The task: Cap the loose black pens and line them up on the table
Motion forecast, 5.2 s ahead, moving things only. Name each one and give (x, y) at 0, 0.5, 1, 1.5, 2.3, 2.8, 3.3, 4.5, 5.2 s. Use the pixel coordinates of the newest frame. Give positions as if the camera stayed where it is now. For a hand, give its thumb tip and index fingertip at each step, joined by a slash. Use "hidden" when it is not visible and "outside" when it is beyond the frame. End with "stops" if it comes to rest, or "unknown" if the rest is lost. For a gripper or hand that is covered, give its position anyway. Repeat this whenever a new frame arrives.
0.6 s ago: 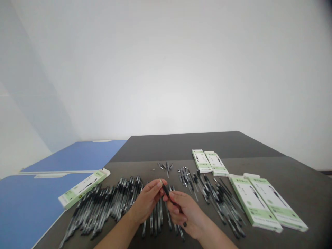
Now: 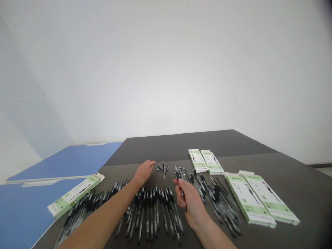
black gel pen: (181, 190) (175, 185) (168, 193) (165, 199) (182, 201) (180, 216) stops
clear pen cap with black clip: (157, 167) (153, 163) (150, 184) (155, 192) hidden hidden hidden hidden hidden
thin pen ink refill: hidden hidden hidden hidden hidden hidden hidden (153, 192) (145, 187)
left hand: (153, 166)/(157, 164) (154, 165)/(155, 165) (151, 186)/(152, 184) (153, 193)/(156, 192) (151, 199)/(157, 190) (151, 202)/(159, 193) (151, 201)/(159, 193) (157, 193)/(161, 195) (147, 187)/(152, 187)
right hand: (180, 179)/(175, 183) (174, 182)/(170, 187) (169, 194)/(165, 194) (166, 200)/(161, 201) (189, 208)/(184, 197) (195, 192)/(196, 195) unknown

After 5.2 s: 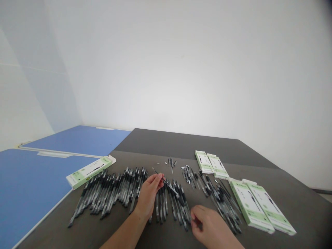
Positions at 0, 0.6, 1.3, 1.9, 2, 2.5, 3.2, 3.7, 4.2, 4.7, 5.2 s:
black gel pen: (198, 221) (198, 220) (203, 172) (209, 174) (210, 174) (199, 180) (187, 193) (189, 187) (191, 189) (192, 186) (208, 177)
thin pen ink refill: (159, 175) (165, 179) hidden hidden hidden hidden hidden hidden hidden hidden hidden
left hand: (162, 176)/(164, 177) (170, 181)/(172, 185) (173, 181)/(175, 177) (187, 180)/(187, 182) (186, 180)/(187, 182) (177, 178)/(178, 181) (172, 177)/(172, 176) (175, 178)/(175, 178) (176, 179)/(177, 179) (177, 176)/(178, 175) (177, 162)/(176, 163)
right hand: (199, 222)/(194, 224) (199, 220)/(195, 223) (200, 178)/(197, 172) (204, 177)/(200, 177) (204, 177)/(200, 178) (194, 185)/(192, 188) (185, 199)/(184, 203) (187, 190)/(182, 188) (188, 188)/(184, 192) (191, 184)/(186, 189) (204, 175)/(199, 179)

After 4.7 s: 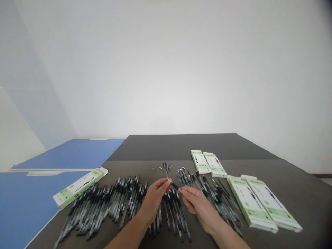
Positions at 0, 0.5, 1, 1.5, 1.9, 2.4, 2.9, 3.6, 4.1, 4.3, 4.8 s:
black gel pen: (181, 192) (198, 181) (194, 179) (185, 192) (183, 197) (187, 193) (183, 216) (185, 220) (185, 220) (185, 220) hidden
clear pen cap with black clip: (170, 167) (170, 165) (175, 170) (165, 185) (169, 192) hidden hidden hidden hidden hidden hidden
black gel pen: hidden hidden hidden hidden hidden hidden hidden hidden (168, 203) (169, 206) (169, 217)
left hand: (169, 182)/(172, 180) (172, 166)/(171, 167) (172, 173)/(173, 171) (163, 190)/(164, 186) (168, 194)/(170, 193) (162, 191)/(165, 184) (162, 193)/(169, 188) (165, 194)/(170, 190) (165, 192)/(169, 195) (166, 192)/(170, 195) (171, 201)/(173, 206)
right hand: (184, 189)/(180, 195) (197, 178)/(193, 182) (193, 182)/(190, 180) (186, 194)/(181, 192) (183, 199)/(178, 198) (195, 198)/(189, 193) (193, 215)/(187, 208) (193, 187)/(192, 191) (193, 180)/(192, 185) (193, 182)/(195, 181) (177, 172)/(176, 180)

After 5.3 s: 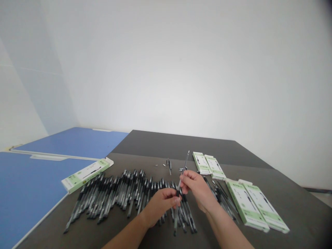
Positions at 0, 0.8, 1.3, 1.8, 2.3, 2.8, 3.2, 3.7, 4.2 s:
black gel pen: (177, 210) (177, 212) (177, 203) (185, 191) (198, 176) (196, 175) (188, 181) (183, 189) (183, 189)
thin pen ink refill: (184, 169) (184, 171) (176, 184) hidden hidden hidden hidden hidden hidden
small silver pen tip: (164, 165) (164, 165) (164, 165) (164, 165) (166, 165) (168, 165) (170, 165) (169, 172) (173, 176)
left hand: (180, 200)/(181, 203) (181, 202)/(181, 206) (179, 197)/(180, 202) (186, 186)/(187, 190) (175, 163)/(176, 161) (166, 166)/(166, 168) (170, 166)/(170, 164) (168, 173)/(168, 171) (174, 177)/(175, 177)
right hand: (180, 176)/(182, 183) (180, 178)/(182, 186) (179, 189)/(177, 190) (188, 181)/(182, 179) (198, 174)/(193, 177) (196, 175)/(192, 177) (187, 183)/(183, 184) (182, 190)/(178, 190) (181, 189)/(177, 187)

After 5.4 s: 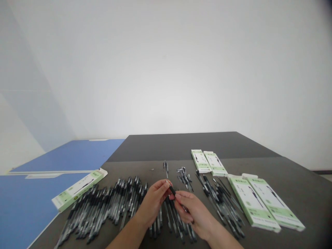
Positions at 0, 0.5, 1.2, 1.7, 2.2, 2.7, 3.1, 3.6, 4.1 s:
black gel pen: (178, 199) (190, 184) (185, 186) (181, 194) (179, 188) (193, 210) (195, 219) stops
clear pen cap with black clip: (164, 165) (164, 163) (167, 166) (168, 183) hidden hidden hidden hidden hidden
black gel pen: hidden hidden hidden hidden hidden hidden hidden (213, 201) (192, 212)
left hand: (170, 184)/(174, 187) (164, 162)/(163, 160) (165, 165)/(167, 164) (170, 182)/(169, 182) (170, 185)/(171, 180) (163, 190)/(166, 184) (163, 190)/(166, 184) (163, 190)/(166, 186) (177, 201)/(181, 202)
right hand: (176, 194)/(173, 202) (186, 180)/(184, 186) (181, 186)/(177, 189) (178, 193)/(173, 194) (180, 189)/(174, 189) (202, 216)/(196, 206) (215, 202)/(214, 205) (219, 209)/(218, 212) (191, 221)/(189, 226)

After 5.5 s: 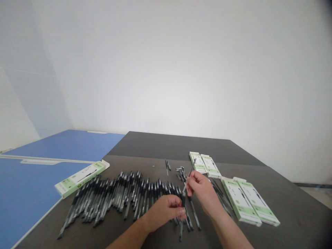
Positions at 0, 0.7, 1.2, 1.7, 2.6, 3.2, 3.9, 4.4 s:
black gel pen: (183, 217) (181, 214) (171, 185) (196, 172) (191, 172) (179, 186) (176, 189) (175, 188)
small silver pen tip: hidden hidden hidden hidden (179, 168) (159, 177) (162, 181) (162, 182)
left hand: (186, 211)/(184, 216) (184, 207)/(181, 212) (171, 181)/(171, 186) (176, 172)/(177, 172) (177, 169)/(176, 169) (159, 179)/(158, 177) (161, 183)/(161, 180) (162, 183)/(162, 182)
right hand: (187, 178)/(188, 184) (183, 188)/(184, 193) (172, 192)/(167, 188) (195, 173)/(192, 175) (191, 176)/(188, 177) (179, 189)/(175, 191) (179, 191)/(174, 192) (178, 190)/(172, 189)

